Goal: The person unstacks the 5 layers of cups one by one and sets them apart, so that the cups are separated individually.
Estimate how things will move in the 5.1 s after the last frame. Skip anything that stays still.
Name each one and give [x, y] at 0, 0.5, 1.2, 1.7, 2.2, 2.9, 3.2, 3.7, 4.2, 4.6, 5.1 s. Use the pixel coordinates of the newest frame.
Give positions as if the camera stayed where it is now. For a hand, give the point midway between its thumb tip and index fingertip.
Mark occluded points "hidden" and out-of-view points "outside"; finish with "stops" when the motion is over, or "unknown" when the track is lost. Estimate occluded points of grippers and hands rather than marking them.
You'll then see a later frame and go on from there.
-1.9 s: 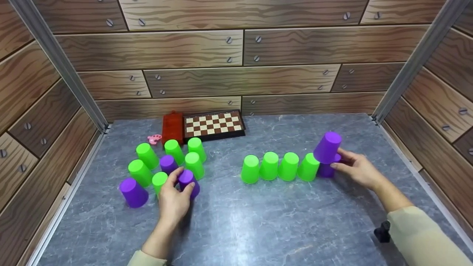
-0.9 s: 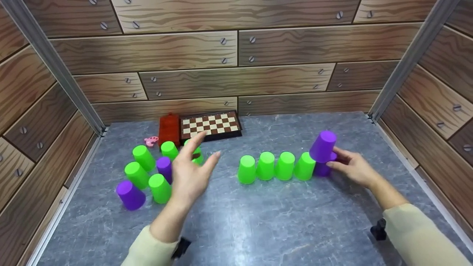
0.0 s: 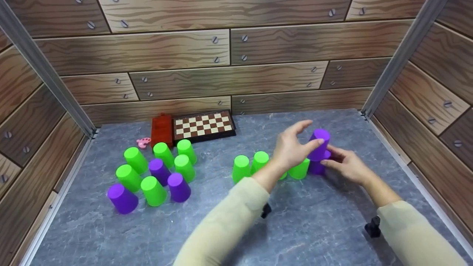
purple plastic cup: [319, 145] [319, 144] [293, 131] [242, 121] [217, 135] [208, 146] [207, 147] stops
left hand: [321, 134] [327, 138] [302, 126] [252, 113] [227, 132] [219, 143] [218, 145] [218, 147] [217, 147] [217, 145] [232, 135]

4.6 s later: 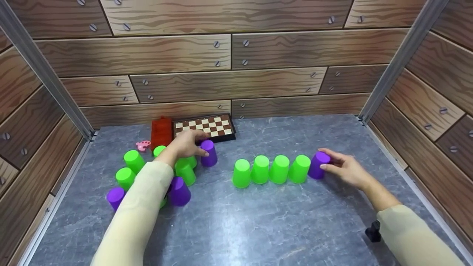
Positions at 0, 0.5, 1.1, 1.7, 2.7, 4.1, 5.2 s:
green plastic cup: [242, 174] [242, 174] [242, 174] [241, 175] [208, 167] stops
left hand: [217, 149] [233, 138] [253, 163] [252, 168] [220, 164] [217, 167] [236, 153]

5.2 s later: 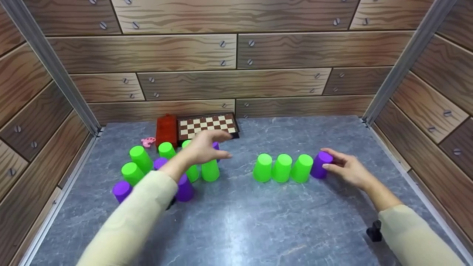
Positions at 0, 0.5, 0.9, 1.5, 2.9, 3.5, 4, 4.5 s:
green plastic cup: [263, 168] [263, 168] [263, 168] [249, 174] [207, 184] stops
left hand: [240, 151] [275, 157] [273, 164] [258, 169] [216, 180] [215, 179] [214, 173] [253, 155]

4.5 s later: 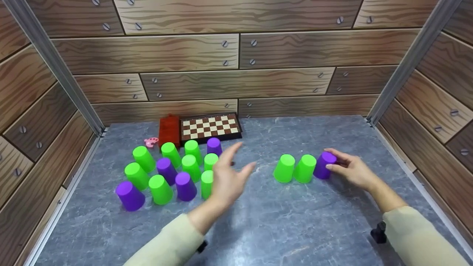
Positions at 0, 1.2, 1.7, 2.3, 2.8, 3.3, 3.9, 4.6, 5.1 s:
green plastic cup: [285, 168] [286, 168] [283, 166] [254, 144] [240, 145] [235, 148] stops
left hand: [255, 155] [294, 162] [294, 161] [267, 142] [250, 143] [245, 146] [244, 148] [244, 144] [276, 133]

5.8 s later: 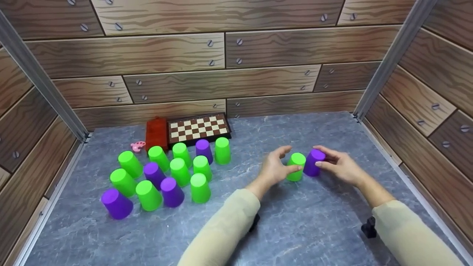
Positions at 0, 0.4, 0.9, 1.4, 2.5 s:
green plastic cup: [296, 167] [296, 167] [275, 167] [247, 177] [228, 192]
left hand: [302, 159] [306, 163] [285, 163] [257, 171] [237, 186]
right hand: [319, 158] [320, 158] [320, 158] [319, 157] [311, 152]

